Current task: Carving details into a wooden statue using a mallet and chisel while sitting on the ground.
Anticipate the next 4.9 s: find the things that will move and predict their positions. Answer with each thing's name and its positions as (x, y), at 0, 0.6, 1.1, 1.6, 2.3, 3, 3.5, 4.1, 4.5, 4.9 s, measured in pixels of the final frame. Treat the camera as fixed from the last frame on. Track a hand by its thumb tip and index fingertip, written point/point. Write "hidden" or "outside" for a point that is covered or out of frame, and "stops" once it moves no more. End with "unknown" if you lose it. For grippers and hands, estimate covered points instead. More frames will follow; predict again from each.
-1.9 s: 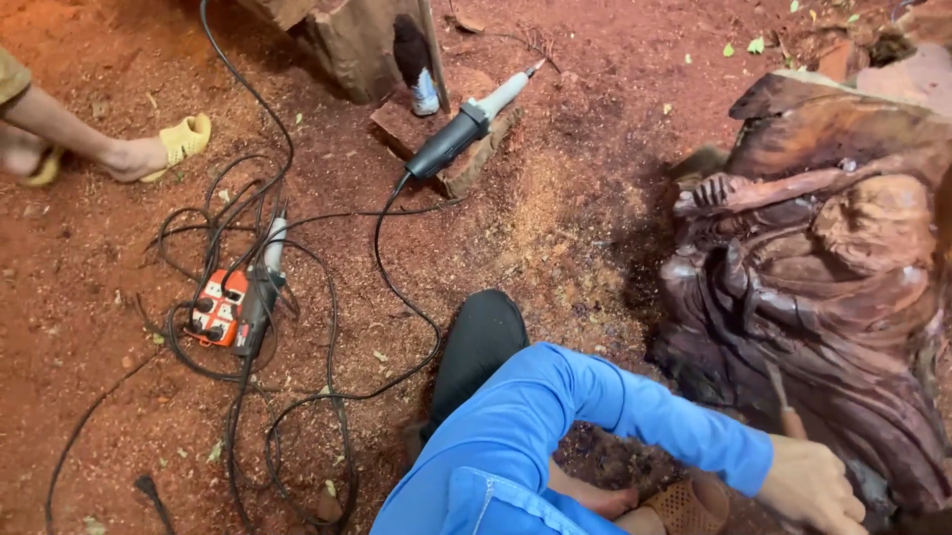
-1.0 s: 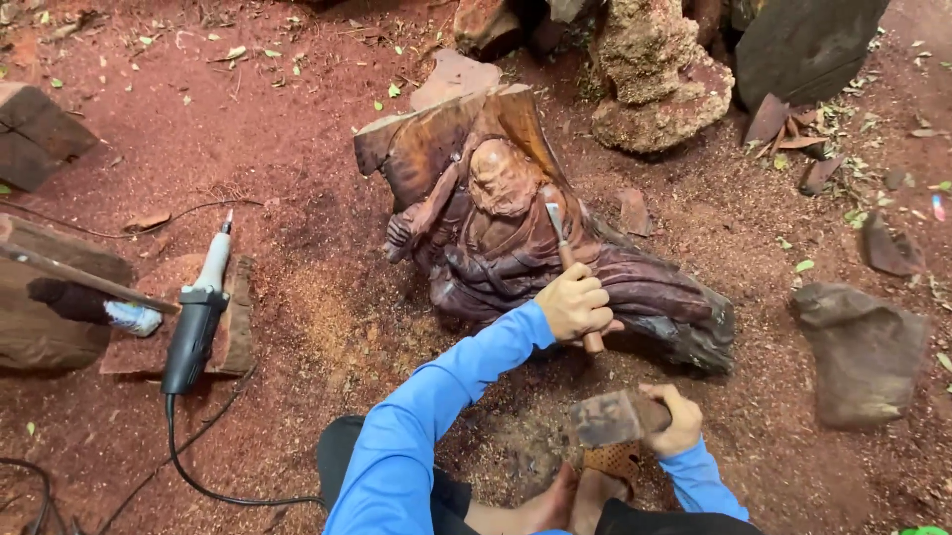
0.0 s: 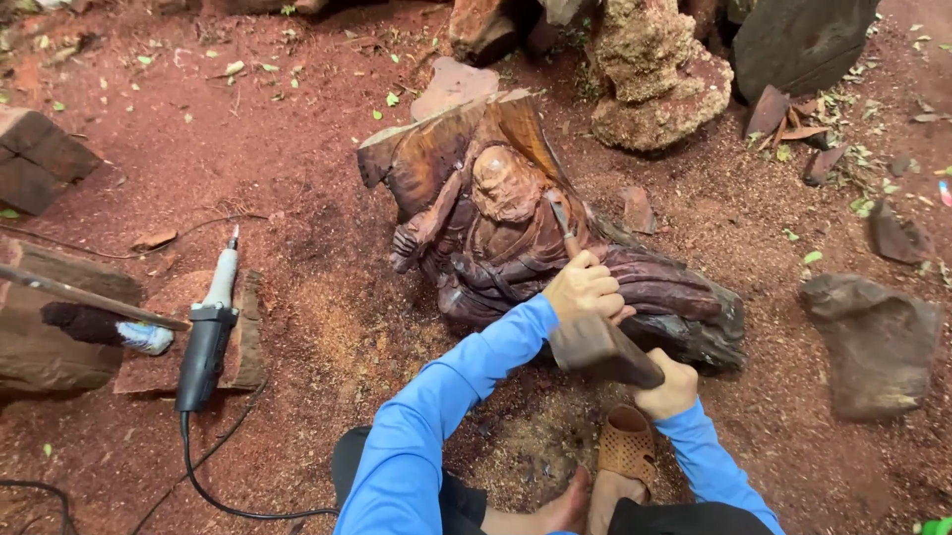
wooden-handled chisel: (577, 263) (602, 257) (605, 259) (589, 252) (592, 238) (588, 239) (606, 291) (581, 276) (575, 268) (582, 261)
long dark wooden mallet: (610, 354) (650, 357) (724, 420) (665, 319) (677, 315) (661, 316) (711, 376) (625, 413) (602, 357) (614, 349)
left hand: (636, 304)/(607, 303) (651, 303)/(637, 303) (641, 293)/(641, 294) (635, 286)/(624, 280) (642, 243)/(635, 249) (636, 236)/(627, 244) (643, 339)/(644, 330) (624, 309)/(601, 314) (617, 302)/(595, 305) (625, 285)/(602, 293)
right hand: (634, 368)/(641, 372) (636, 381)/(646, 371) (647, 374)/(655, 370) (641, 364)/(648, 361) (671, 369)/(680, 354) (667, 384)/(680, 350) (657, 417)/(668, 416) (630, 384)/(643, 376) (630, 378)/(648, 374) (636, 372)/(650, 369)

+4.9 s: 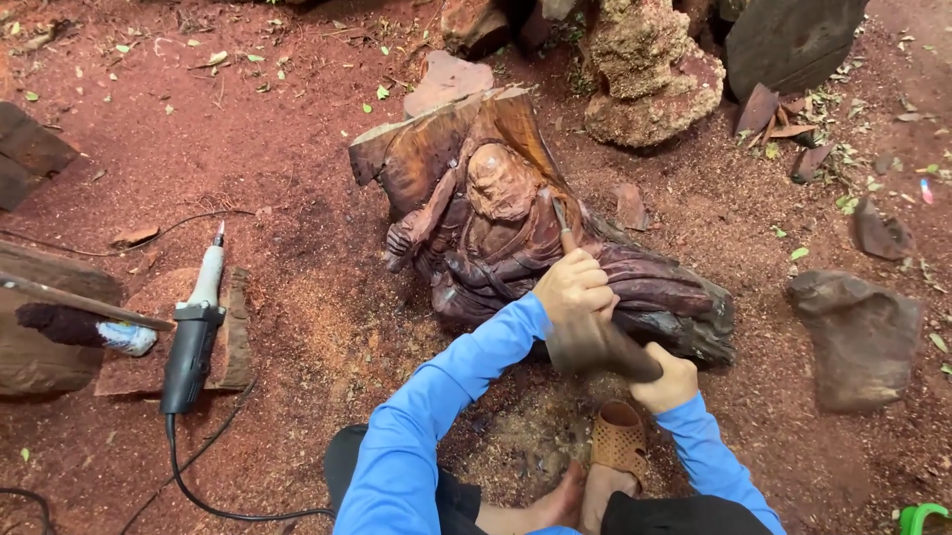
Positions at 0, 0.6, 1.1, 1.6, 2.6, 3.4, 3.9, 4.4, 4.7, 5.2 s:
wooden-handled chisel: (574, 265) (572, 442) (614, 308) (608, 287) (659, 346) (646, 322) (651, 326) (655, 310) (656, 302) (645, 310)
long dark wooden mallet: (607, 349) (716, 401) (660, 400) (693, 399) (731, 426) (743, 395) (769, 413) (772, 388) (764, 383) (732, 378)
left hand: (618, 289)/(594, 296) (598, 438)/(585, 440) (676, 357)/(654, 337) (667, 319)/(645, 316) (703, 374)/(701, 367) (698, 345)/(684, 344) (704, 361)/(694, 350) (713, 337)/(701, 328) (697, 337)/(702, 317) (703, 329)/(695, 321)
right hand: (629, 372)/(643, 369) (658, 436)/(669, 423) (634, 450)/(643, 445) (647, 444)/(653, 444) (668, 456)/(673, 455) (662, 406)/(670, 417) (684, 423)/(704, 422) (689, 402)/(702, 411) (676, 394)/(688, 406) (666, 408)/(679, 411)

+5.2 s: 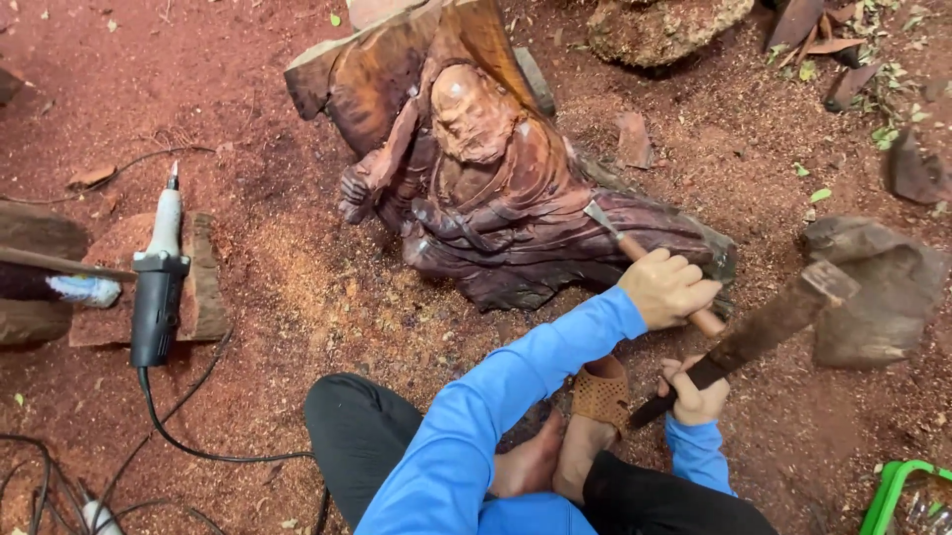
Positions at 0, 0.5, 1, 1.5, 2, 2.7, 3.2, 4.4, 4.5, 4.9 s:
wooden-handled chisel: (654, 269) (680, 244) (679, 241) (686, 232) (711, 279) (692, 240) (690, 235) (694, 299) (640, 355) (346, 380)
long dark wooden mallet: (744, 343) (843, 359) (777, 315) (780, 310) (838, 347) (847, 349) (803, 306) (787, 324) (747, 344) (585, 378)
left hand: (718, 294)/(710, 284) (732, 274)/(730, 255) (726, 278)/(735, 249) (739, 259)/(736, 236) (737, 288)/(741, 271) (717, 255)/(714, 240) (715, 249)/(712, 231) (698, 289)/(699, 280) (651, 361)/(656, 346) (372, 360)/(360, 361)
right hand: (666, 370)/(681, 374) (757, 360)/(783, 349) (723, 351)/(733, 340) (726, 359)/(727, 346) (743, 354)/(761, 347) (743, 343)/(763, 329) (750, 338)/(770, 323) (733, 351)/(755, 335) (699, 368)/(709, 366) (602, 431)/(602, 406)

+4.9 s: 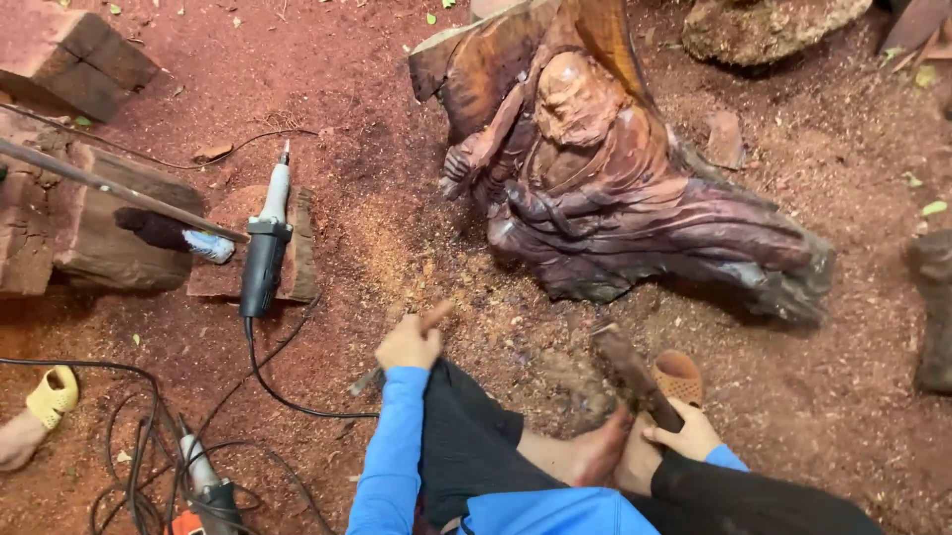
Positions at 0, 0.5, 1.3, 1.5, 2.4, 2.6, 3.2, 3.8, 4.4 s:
wooden-handled chisel: (408, 345) (407, 336) (591, 210) (588, 179) (568, 172) (561, 175) (563, 204) (395, 342) (527, 248)
long dark wooden mallet: (637, 379) (611, 382) (697, 355) (719, 348) (715, 279) (649, 243) (651, 290) (595, 383) (630, 346)
left hand: (434, 329)/(423, 329) (440, 319)/(434, 304) (644, 211)/(622, 222) (636, 189)/(620, 197) (619, 169)/(600, 183) (609, 166)/(591, 184) (608, 212)/(588, 224) (414, 334)/(401, 331) (579, 274)/(553, 277)
right hand: (650, 433)/(651, 409) (635, 432)/(638, 409) (680, 411)/(690, 389) (697, 401)/(716, 378) (638, 308)/(651, 301) (595, 280)/(607, 286) (621, 338)/(634, 338) (631, 433)/(625, 419) (635, 395)/(643, 368)

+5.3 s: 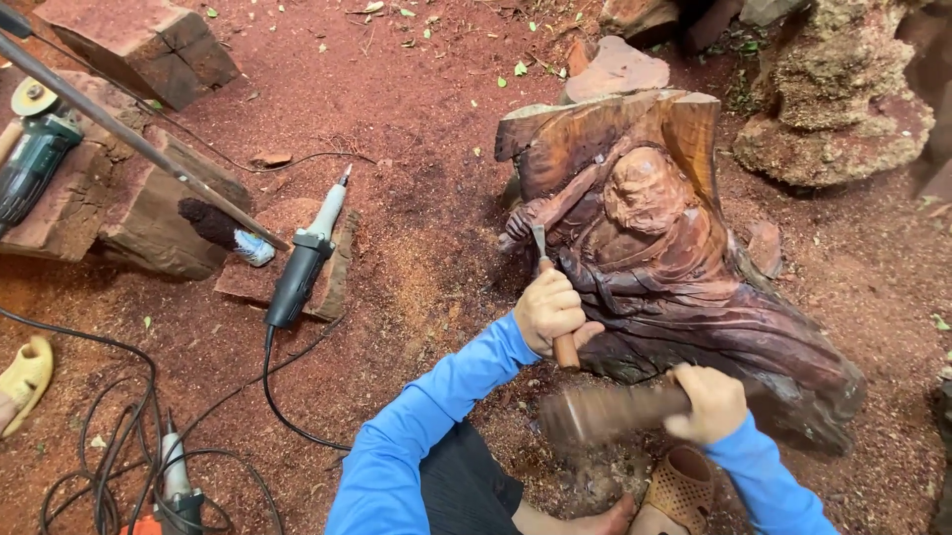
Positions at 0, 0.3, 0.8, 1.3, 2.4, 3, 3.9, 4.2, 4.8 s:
wooden-handled chisel: (552, 294) (548, 289) (547, 290) (550, 289) (402, 379) (746, 372) (803, 229) (788, 225) (785, 229)
long dark wooden mallet: (625, 412) (621, 379) (624, 381) (642, 385) (591, 471) (883, 505) outside outside (951, 293)
left hand: (601, 319)/(573, 325) (598, 318)/(564, 323) (596, 321)/(562, 325) (601, 312)/(576, 315) (434, 369)/(420, 361) (773, 401)/(790, 382) (894, 235)/(855, 231) (864, 224)/(831, 236) (844, 251)/(838, 237)
right hand: (665, 408)/(669, 379) (659, 393)/(667, 371) (665, 393)/(671, 366) (678, 401)/(685, 368) (621, 532)/(620, 511) (766, 523)/(790, 496) (922, 439)/(939, 442) (892, 374)/(916, 364) (861, 378)/(873, 368)

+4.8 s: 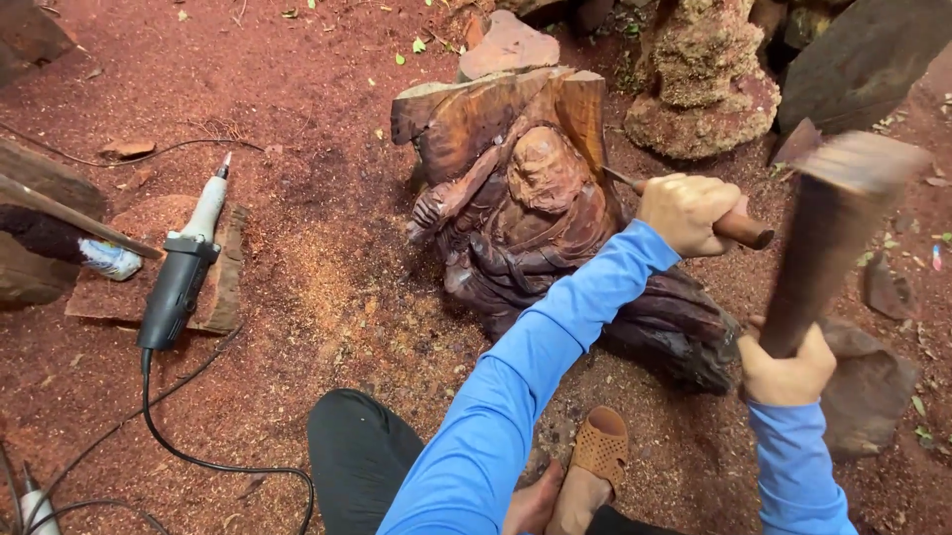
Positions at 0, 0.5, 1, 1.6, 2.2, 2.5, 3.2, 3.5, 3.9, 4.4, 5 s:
wooden-handled chisel: (686, 204) (686, 210) (681, 282) (686, 201) (673, 190) (671, 194) (673, 204) (666, 195) (663, 195) (659, 206) (671, 192)
long dark wooden mallet: (818, 253) (794, 257) (854, 296) (888, 332) (805, 217) (852, 232) (881, 272) (789, 240) (841, 256) (761, 244) (870, 295)
left hand: (735, 221)/(730, 209) (725, 221)/(722, 212) (707, 307)/(704, 290) (735, 217)/(731, 207) (725, 185)/(703, 198) (724, 195)/(705, 198) (718, 234)/(716, 216) (726, 205)/(708, 200) (720, 207)/(702, 199) (716, 224)/(704, 221) (718, 201)/(709, 199)
right hand: (753, 334)/(762, 324) (736, 345)/(744, 334) (739, 365)/(752, 362) (764, 369)/(780, 365) (765, 319)/(778, 303) (760, 320)/(768, 312) (760, 338)/(786, 324) (740, 328)/(751, 313) (745, 323)/(759, 307) (723, 331)/(740, 319) (743, 313)/(777, 305)

